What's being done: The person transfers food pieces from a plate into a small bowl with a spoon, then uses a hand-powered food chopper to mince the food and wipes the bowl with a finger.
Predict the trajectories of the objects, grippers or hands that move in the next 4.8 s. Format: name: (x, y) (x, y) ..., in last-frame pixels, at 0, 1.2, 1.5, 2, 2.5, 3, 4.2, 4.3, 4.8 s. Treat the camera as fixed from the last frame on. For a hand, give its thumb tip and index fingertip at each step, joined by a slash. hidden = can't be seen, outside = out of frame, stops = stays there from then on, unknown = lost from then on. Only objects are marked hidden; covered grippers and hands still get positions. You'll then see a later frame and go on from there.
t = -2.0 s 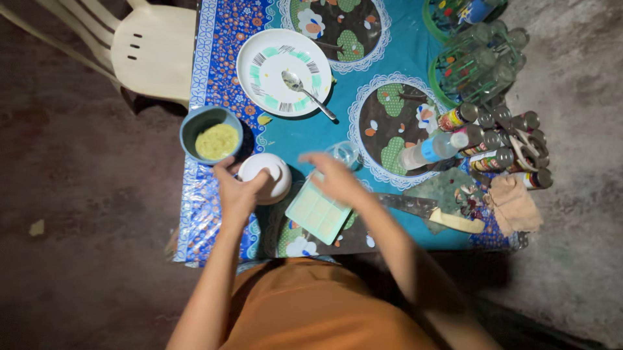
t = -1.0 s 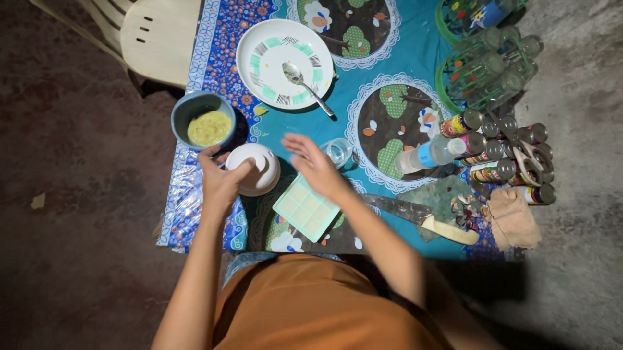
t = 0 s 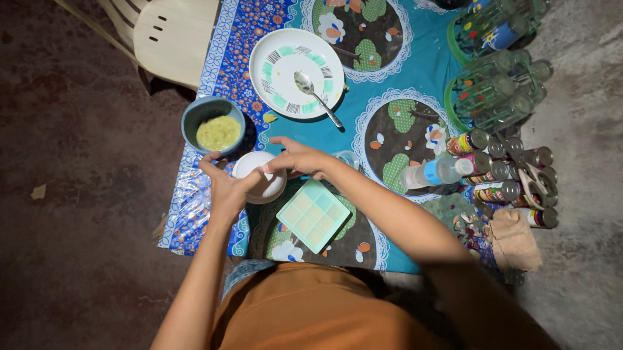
right hand: (268, 167)/(271, 142) (266, 216)/(271, 170) (281, 181)/(271, 163) (270, 171)/(266, 144) (265, 168)/(263, 141) (266, 170)/(271, 134) (268, 174)/(258, 117) (269, 173)/(259, 117) (266, 173)/(265, 118)

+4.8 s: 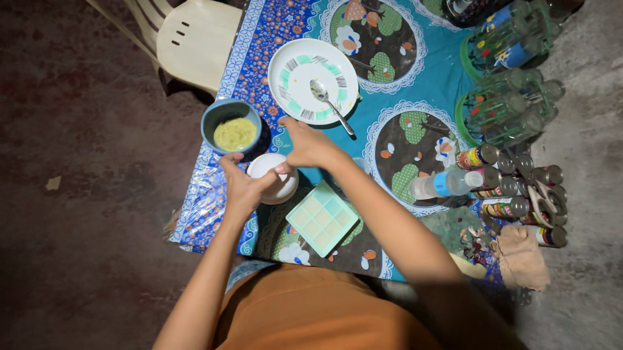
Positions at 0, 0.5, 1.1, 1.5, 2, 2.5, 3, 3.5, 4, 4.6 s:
left hand: (275, 171)/(239, 155) (275, 169)/(236, 155) (270, 169)/(234, 155) (195, 188)/(192, 183) (176, 189)/(179, 183) (177, 183)/(179, 176) (195, 183)/(194, 175) (211, 187)/(208, 175) (263, 214)/(246, 158) (268, 203)/(249, 158)
right hand: (280, 173)/(282, 121) (280, 169)/(289, 139) (282, 171)/(292, 142) (280, 170)/(293, 142) (275, 170)/(288, 144) (288, 169)/(304, 152) (285, 170)/(306, 160) (285, 172)/(311, 160) (284, 172)/(311, 159) (293, 152)/(312, 147)

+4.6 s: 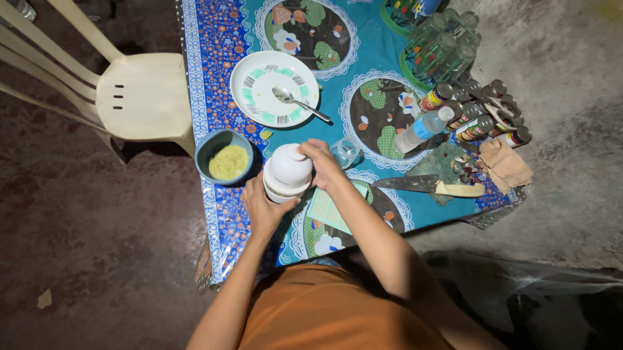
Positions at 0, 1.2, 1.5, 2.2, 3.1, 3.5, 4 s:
white domed food chopper: (287, 174) (288, 173) (289, 155) (291, 101) (330, 105) (313, 95) (306, 87)
left hand: (299, 202)/(265, 170) (306, 201)/(275, 165) (311, 181)/(270, 153) (317, 130)/(265, 107) (346, 156)/(287, 103) (313, 153)/(280, 89) (276, 134)/(290, 86)
right hand: (300, 149)/(309, 140) (297, 151)/(300, 142) (298, 125)/(292, 122) (299, 58)/(277, 46) (390, 98)/(340, 47) (372, 76)/(317, 18) (335, 78)/(307, 4)

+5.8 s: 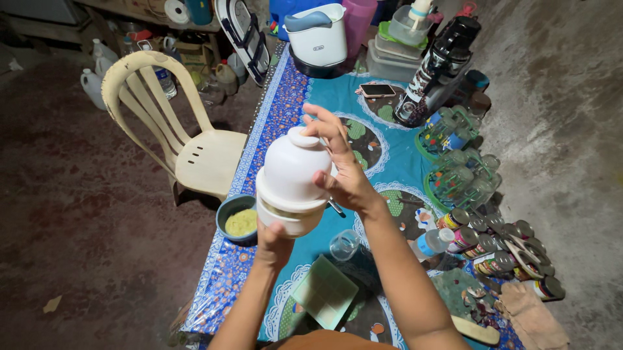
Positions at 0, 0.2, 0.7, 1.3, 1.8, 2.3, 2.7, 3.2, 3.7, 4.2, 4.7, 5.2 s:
white domed food chopper: (293, 184) (295, 182) (293, 184) (294, 186) (294, 192) (276, 244) (270, 259) (273, 260) (275, 258) (275, 261) (274, 259) (269, 261)
left hand: (280, 224)/(278, 175) (298, 227)/(267, 185) (303, 228)/(261, 189) (304, 230)/(261, 190) (311, 238)/(267, 190) (294, 274)/(258, 235) (286, 282)/(252, 251) (286, 284)/(257, 249) (259, 261)/(240, 240) (272, 251)/(254, 235) (270, 252)/(249, 236) (271, 253)/(242, 242)
right hand: (315, 176)/(306, 132) (318, 174)/(307, 127) (315, 169)/(304, 131) (317, 170)/(308, 132) (314, 184)/(306, 146) (286, 260)/(283, 231) (278, 269)/(274, 249) (279, 269)/(278, 251) (278, 273)/(280, 251) (276, 277)/(279, 253) (278, 272)/(279, 250) (284, 295)/(289, 230)

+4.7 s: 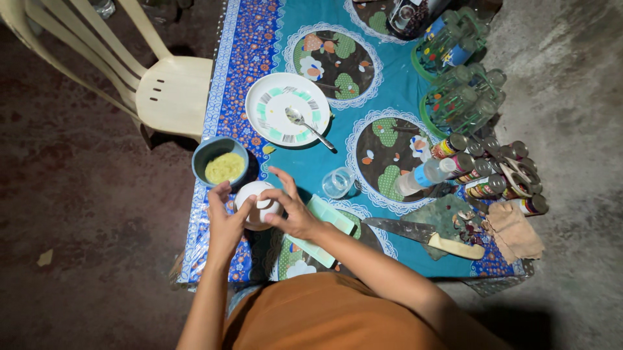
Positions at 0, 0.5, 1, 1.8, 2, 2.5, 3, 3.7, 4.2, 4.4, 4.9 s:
white domed food chopper: (258, 205) (254, 205) (261, 204) (271, 201) (271, 201) (271, 201) (271, 201) (273, 200) (274, 199) (272, 200) (268, 204)
left hand: (253, 198)/(226, 183) (254, 198)/(221, 189) (261, 197)/(231, 202) (271, 195)/(233, 195) (272, 195)/(234, 195) (273, 194)/(234, 195) (274, 193)/(233, 193) (276, 193)/(235, 191) (274, 194)/(237, 193) (271, 205)/(240, 193) (219, 236)/(202, 222)
right hand: (265, 218)/(262, 196) (275, 238)/(271, 171) (275, 229)/(267, 172) (285, 230)/(279, 173) (287, 198)/(281, 170) (282, 190)/(282, 172) (283, 190)/(283, 172) (288, 176)/(285, 166) (277, 186)/(275, 167) (279, 188)/(275, 167) (276, 195)/(277, 168)

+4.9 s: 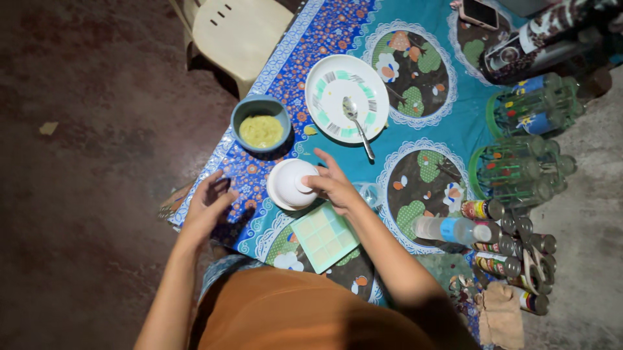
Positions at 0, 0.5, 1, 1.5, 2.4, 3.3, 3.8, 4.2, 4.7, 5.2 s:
white domed food chopper: (293, 184) (291, 185) (293, 185) (292, 186) (301, 182) (300, 183) (302, 184) stops
left hand: (234, 194)/(222, 172) (245, 195)/(232, 171) (242, 195)/(230, 170) (245, 203)/(242, 173) (310, 180)/(271, 155) (307, 180)/(267, 151) (307, 180)/(269, 148) (307, 181)/(272, 146) (306, 181)/(277, 144) (315, 187)/(280, 144)
right hand: (307, 180)/(316, 151) (304, 181)/(313, 155) (305, 181)/(314, 157) (305, 180)/(313, 156) (327, 168)/(322, 156) (329, 175)/(322, 159) (328, 180)/(324, 161) stops

